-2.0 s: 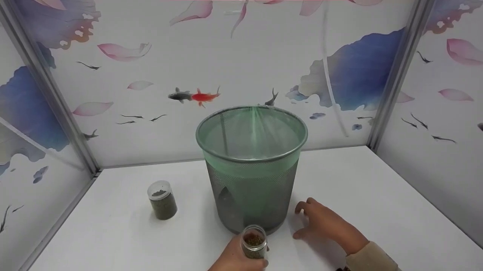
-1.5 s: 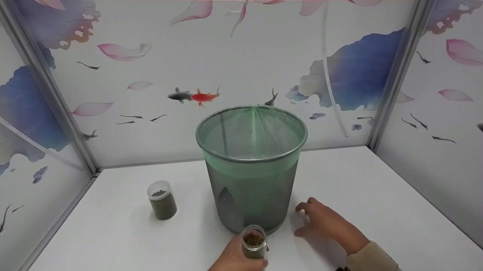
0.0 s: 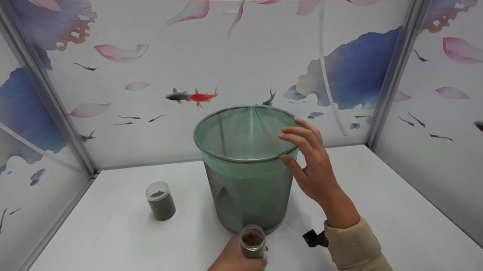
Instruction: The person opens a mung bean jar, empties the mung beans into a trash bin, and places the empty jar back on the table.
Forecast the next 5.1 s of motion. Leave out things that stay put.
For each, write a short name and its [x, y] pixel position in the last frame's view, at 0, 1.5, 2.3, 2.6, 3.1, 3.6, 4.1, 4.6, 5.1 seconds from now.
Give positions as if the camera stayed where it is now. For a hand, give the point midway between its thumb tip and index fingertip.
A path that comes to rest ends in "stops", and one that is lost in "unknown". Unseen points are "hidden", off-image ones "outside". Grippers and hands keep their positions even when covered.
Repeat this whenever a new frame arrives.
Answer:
clear open mung bean jar: [254, 246] [236, 228] [187, 154] [178, 122] [193, 108] [195, 108] [201, 116] stops
left hand: [269, 253] [254, 223] [206, 147] [199, 115] [204, 110] [205, 113] [214, 115] stops
right hand: [282, 148] [278, 158] stops

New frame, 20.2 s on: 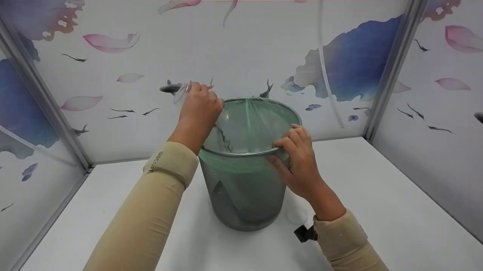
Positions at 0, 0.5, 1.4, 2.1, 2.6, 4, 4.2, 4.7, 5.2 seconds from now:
clear open mung bean jar: [202, 106] [204, 105] [206, 105] [203, 107] [202, 105] [160, 132] [159, 145] [171, 172] [182, 186]
left hand: [214, 110] [214, 106] [216, 109] [213, 112] [214, 107] [179, 122] [178, 134] [189, 160] [197, 174]

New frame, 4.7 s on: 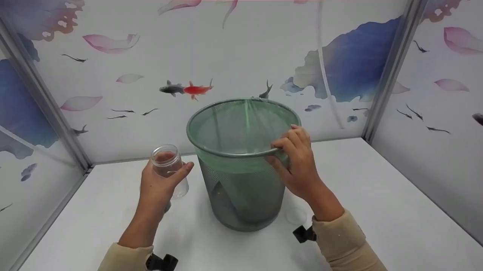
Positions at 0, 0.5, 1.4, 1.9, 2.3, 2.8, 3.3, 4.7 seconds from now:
clear open mung bean jar: [171, 172] [181, 186] [188, 203] [195, 205] stops
left hand: [188, 160] [196, 175] [202, 192] [208, 197] [210, 197] [209, 195] [189, 174] [163, 191]

